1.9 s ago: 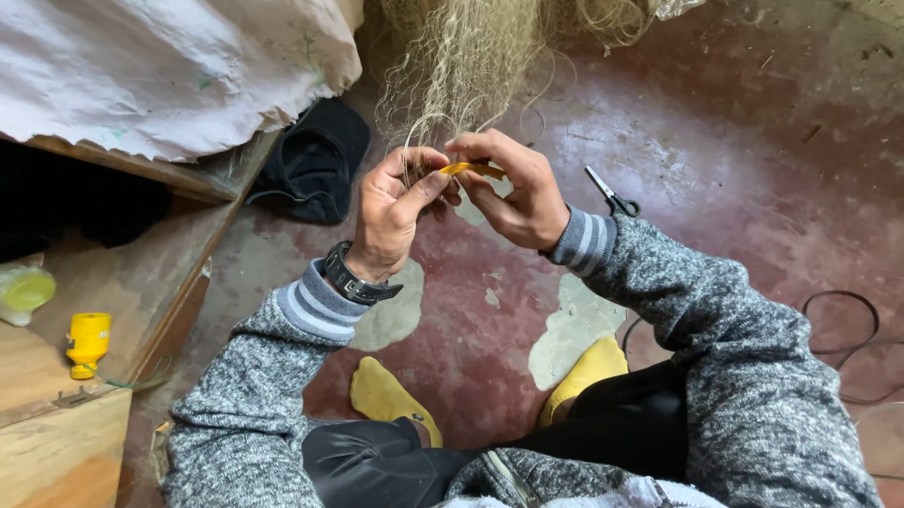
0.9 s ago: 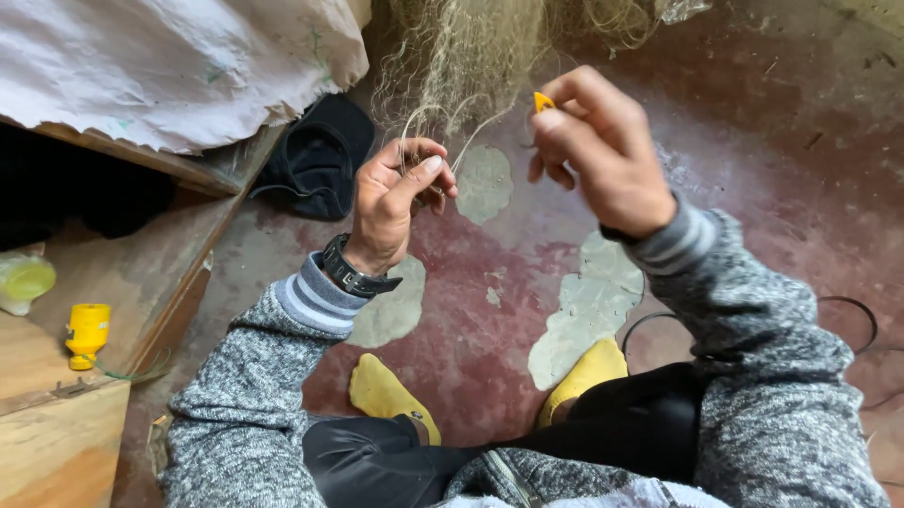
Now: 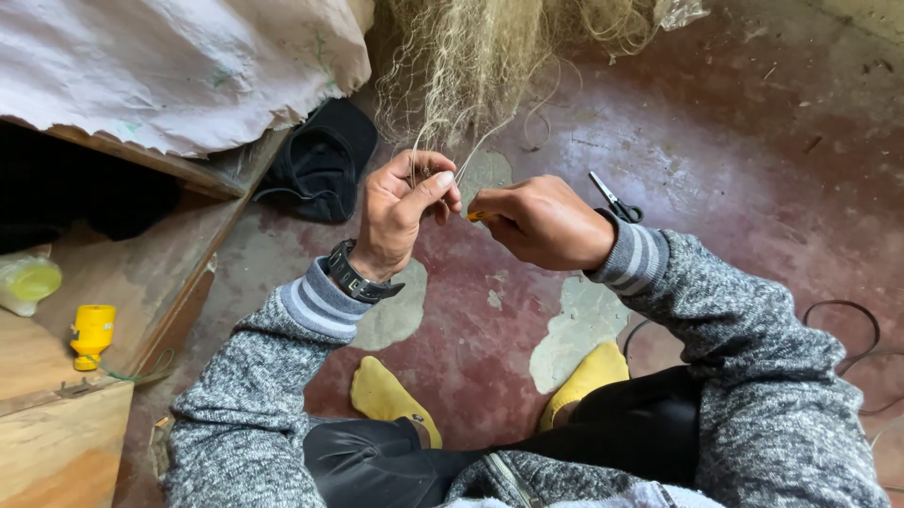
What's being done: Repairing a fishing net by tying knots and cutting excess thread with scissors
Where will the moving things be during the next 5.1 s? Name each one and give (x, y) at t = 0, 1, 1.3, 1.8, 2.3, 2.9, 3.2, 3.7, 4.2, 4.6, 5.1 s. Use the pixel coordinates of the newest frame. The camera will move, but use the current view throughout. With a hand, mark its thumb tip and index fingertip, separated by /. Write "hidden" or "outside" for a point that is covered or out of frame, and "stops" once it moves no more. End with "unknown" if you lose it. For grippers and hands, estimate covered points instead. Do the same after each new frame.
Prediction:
orange-yellow netting needle: (483, 216) (520, 152) (513, 130) (519, 129) (522, 131) (500, 133) (483, 119) (461, 145) (463, 154) (458, 159) (528, 106)
pale nylon fishing net: (469, 63) (483, 61) (490, 60) (489, 56) (483, 55) (490, 53) (479, 46) (474, 58) stops
left hand: (449, 176)/(450, 167) (457, 155)/(462, 160) (464, 159)/(469, 167) (470, 169)/(469, 167) (445, 151)/(447, 144) (453, 146)/(452, 149) (435, 141)/(438, 155) (427, 147)/(433, 157) (434, 151)/(437, 159) (444, 150)/(446, 161) (434, 152)/(452, 153)
right hand: (491, 218)/(483, 220) (512, 162)/(502, 154) (509, 133)/(496, 129) (516, 133)/(503, 130) (514, 135)/(504, 129) (483, 140)/(490, 153) (498, 114)/(482, 113) (476, 140)/(464, 144) (462, 152)/(464, 138) (460, 144)/(455, 137) (501, 122)/(510, 109)

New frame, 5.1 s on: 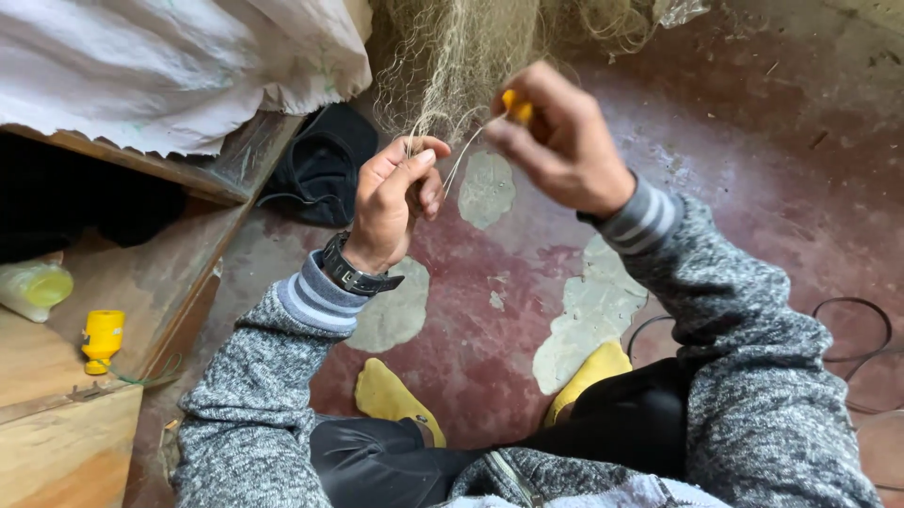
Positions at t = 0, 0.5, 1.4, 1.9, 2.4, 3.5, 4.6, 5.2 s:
orange-yellow netting needle: (517, 107) (503, 174) (483, 236) (493, 159) (499, 156) (448, 173) (446, 181) (447, 170)
pale nylon fishing net: (466, 59) (469, 63) (472, 65) (466, 64) (468, 65) (445, 72) (457, 72) (467, 70)
left hand: (427, 154)/(445, 155) (430, 152)/(445, 149) (447, 156)/(445, 166) (416, 144)/(431, 151) (413, 152)/(420, 176) (389, 162)/(396, 186) (395, 170)/(408, 186) (438, 188)/(436, 160)
right hand: (490, 124)/(499, 110) (474, 186)/(471, 191) (468, 240)/(460, 245) (462, 174)/(457, 168) (470, 167)/(467, 163) (463, 167)/(450, 170) (442, 184)/(430, 169) (457, 162)/(444, 157)

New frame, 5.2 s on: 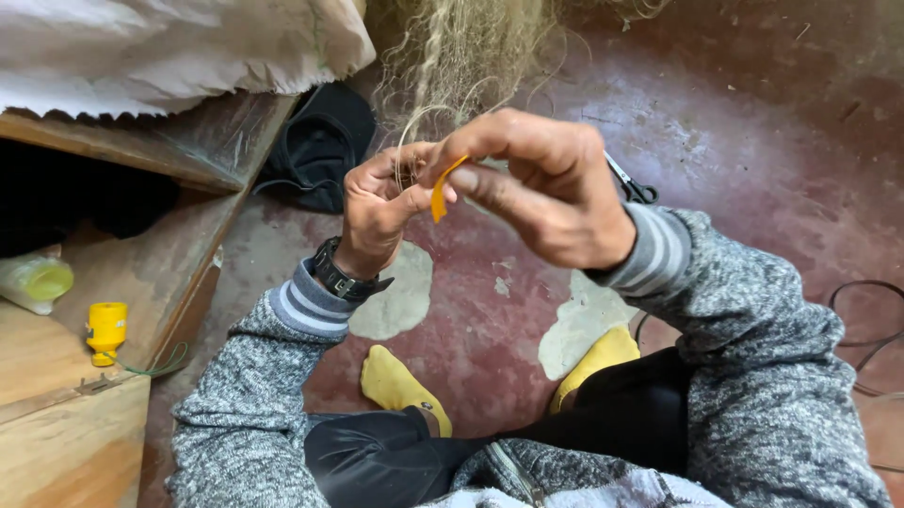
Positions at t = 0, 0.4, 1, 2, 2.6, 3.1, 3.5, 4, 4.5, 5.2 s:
orange-yellow netting needle: (444, 183) (462, 169) (448, 155) (458, 151) (431, 188) (511, 104) (471, 183) (484, 150) (489, 132) (460, 165)
pale nylon fishing net: (466, 54) (468, 54) (456, 55) (457, 55) (459, 54) (452, 57) (449, 61) (443, 64) (439, 65) (448, 59)
left hand: (437, 186)/(435, 155) (425, 166)/(430, 167) (416, 160)/(423, 165) (421, 162)/(426, 169) (426, 163)/(431, 161) (406, 155)/(421, 165) (410, 162)/(419, 160) (416, 167)/(424, 159) (416, 165)/(423, 155) (409, 156)/(413, 161)
right hand: (454, 175)/(439, 168) (468, 178)/(448, 168) (459, 140)/(447, 141) (454, 152)/(448, 152) (435, 187)/(427, 172) (498, 125)/(501, 117) (464, 188)/(455, 192) (469, 162)/(446, 174) (465, 146)/(450, 155) (465, 158)/(450, 162)

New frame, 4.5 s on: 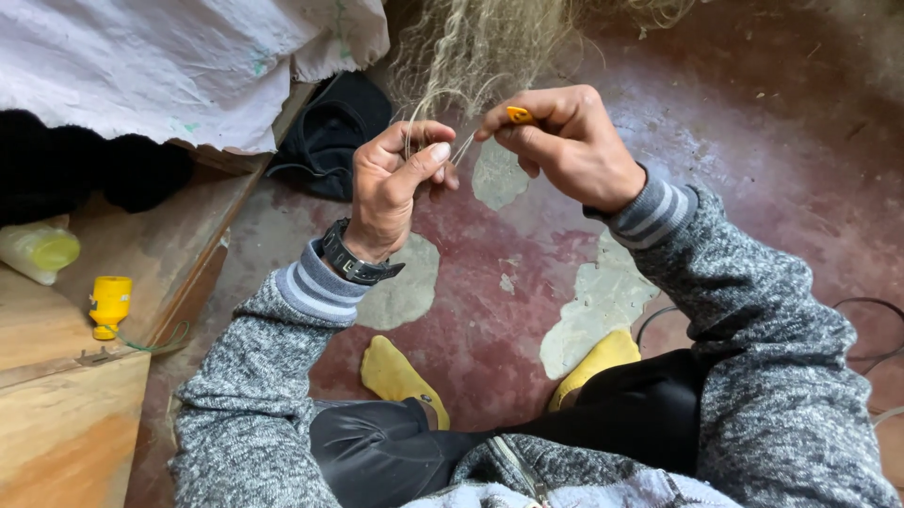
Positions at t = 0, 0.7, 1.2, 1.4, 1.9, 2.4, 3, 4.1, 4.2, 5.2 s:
orange-yellow netting needle: (521, 116) (489, 146) (470, 143) (478, 143) (484, 142) (454, 157) (488, 163) (491, 144) (492, 145) (504, 162)
pale nylon fishing net: (475, 48) (484, 42) (484, 47) (487, 47) (483, 47) (491, 45) (490, 44) (488, 47) (493, 47) (482, 47)
left hand: (444, 146)/(451, 138) (439, 136)/(441, 143) (442, 140)/(443, 146) (443, 141)/(445, 147) (440, 139)/(442, 144) (453, 139)/(453, 140) (451, 133)/(451, 136) (451, 131)/(456, 135) (454, 134)/(456, 138) (434, 125)/(450, 127)
right hand: (496, 128)/(480, 137) (498, 139)/(483, 142) (477, 143)/(463, 140) (476, 145)/(466, 144) (479, 144)/(467, 141) (460, 149)/(459, 139) (499, 154)/(486, 163) (475, 141)/(466, 139) (471, 143)/(474, 136) (477, 167)/(472, 156)

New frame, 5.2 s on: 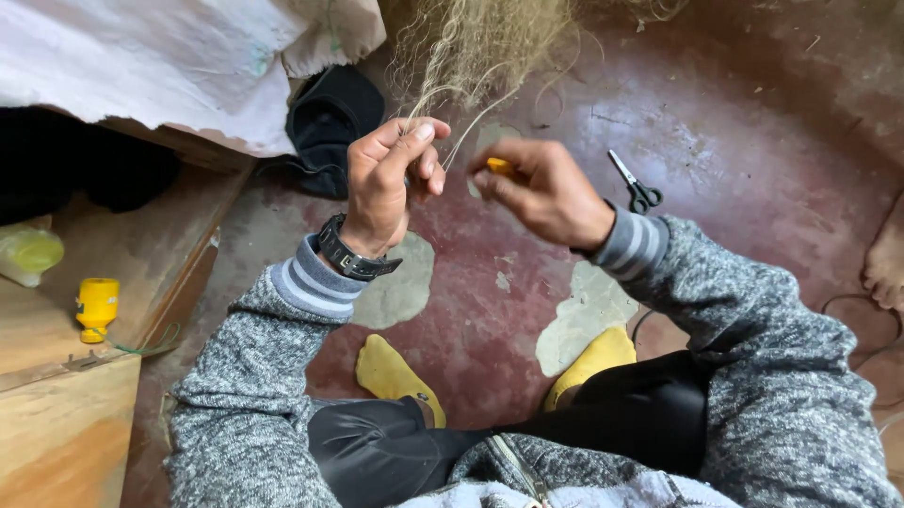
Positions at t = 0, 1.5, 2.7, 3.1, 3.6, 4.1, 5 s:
orange-yellow netting needle: (500, 165) hidden (587, 441) stops
pale nylon fishing net: (477, 48) (466, 32) (475, 24) (476, 29) (481, 32) (488, 42) (489, 29)
black-handled scissors: (634, 185) (634, 185) (635, 185) (624, 179) (567, 210) (509, 208) (556, 197)
left hand: (428, 129)/(444, 131) (403, 135)/(413, 157) (436, 152)/(429, 163) (430, 153)/(422, 167) (435, 161)/(427, 175) (447, 173)/(438, 186) (415, 145)/(415, 161)
right hand: (473, 173)/(467, 161) (520, 296)/(494, 272) (633, 211)/(645, 189) (621, 198)/(622, 176) (559, 224)/(560, 182) (512, 225)/(511, 191) (562, 219)/(552, 184)

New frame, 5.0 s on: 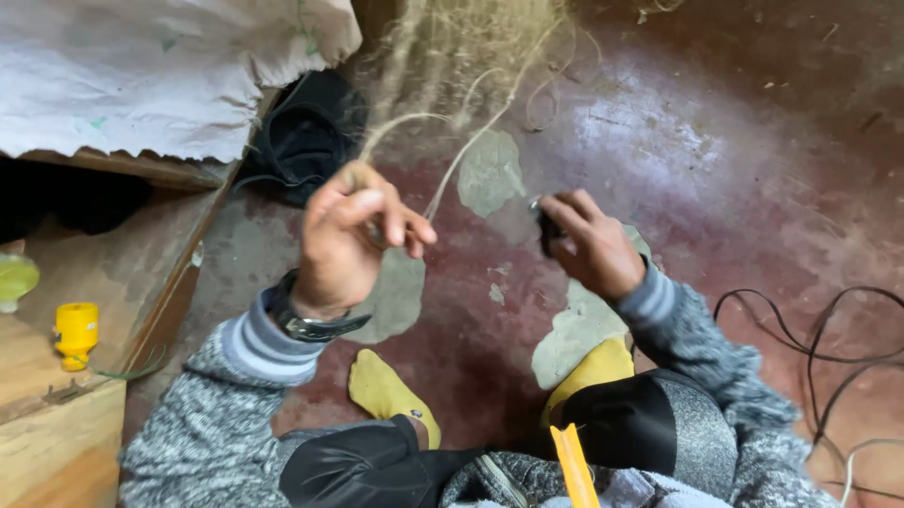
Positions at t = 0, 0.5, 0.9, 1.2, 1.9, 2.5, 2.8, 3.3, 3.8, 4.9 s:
pale nylon fishing net: (459, 63) (432, 63) (456, 58) (491, 55) (524, 53) (535, 41) (536, 35) (523, 55) stops
black-handled scissors: (547, 223) (544, 243) (553, 255) (561, 267) (561, 267) (561, 267) (561, 267) (561, 267) (561, 267) hidden
left hand: (379, 195)/(381, 211) (289, 183)/(317, 135) (288, 204)/(330, 145) (288, 163)/(305, 119) (338, 163)/(350, 126) (379, 180)/(379, 193) (343, 184)/(332, 207) (333, 167)/(340, 191) (337, 171)/(346, 175) (469, 205)/(499, 204)
right hand: (554, 244)/(543, 208) (536, 258)/(538, 247) (582, 122)/(488, 81) (641, 136)/(622, 82) (702, 150)/(664, 101) (683, 170)/(673, 149) (680, 168)/(694, 150) (750, 166)/(759, 153) (752, 162)/(759, 157) (549, 222)/(553, 208)

